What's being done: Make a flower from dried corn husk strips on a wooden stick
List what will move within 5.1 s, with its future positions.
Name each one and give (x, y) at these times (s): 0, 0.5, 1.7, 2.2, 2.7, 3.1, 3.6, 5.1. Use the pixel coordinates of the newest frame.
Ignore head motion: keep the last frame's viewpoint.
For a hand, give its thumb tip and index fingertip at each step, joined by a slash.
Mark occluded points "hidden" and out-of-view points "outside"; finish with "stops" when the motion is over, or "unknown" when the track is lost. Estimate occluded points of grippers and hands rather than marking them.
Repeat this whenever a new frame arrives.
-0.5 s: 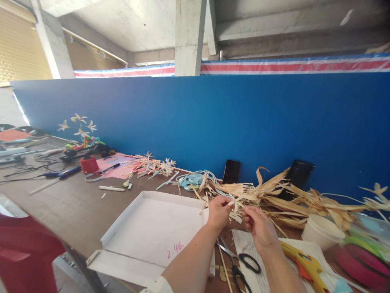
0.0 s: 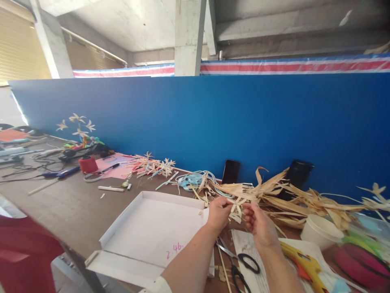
pale corn husk flower: (237, 203) (241, 207) (235, 204) (230, 196) (227, 191) (238, 192) (235, 198) (234, 203)
left hand: (233, 205)/(237, 204) (237, 209)/(241, 205) (232, 205)/(234, 205) (228, 199)/(229, 198) (228, 193)/(227, 193) (237, 196)/(235, 195) (236, 203)/(234, 202) (229, 202)/(228, 205)
right hand: (252, 203)/(244, 204) (247, 205)/(247, 205) (242, 208)/(242, 208) (244, 206)/(244, 205) (239, 208)/(238, 205) (241, 205)/(238, 201) (237, 205)/(235, 197) (233, 207)/(231, 199)

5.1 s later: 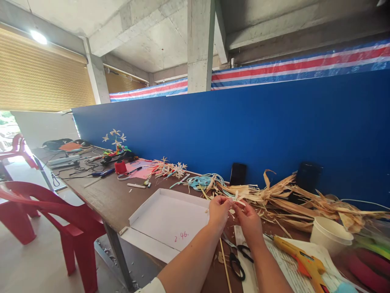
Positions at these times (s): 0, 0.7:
right hand: (235, 204)/(235, 198) (236, 204)/(236, 206)

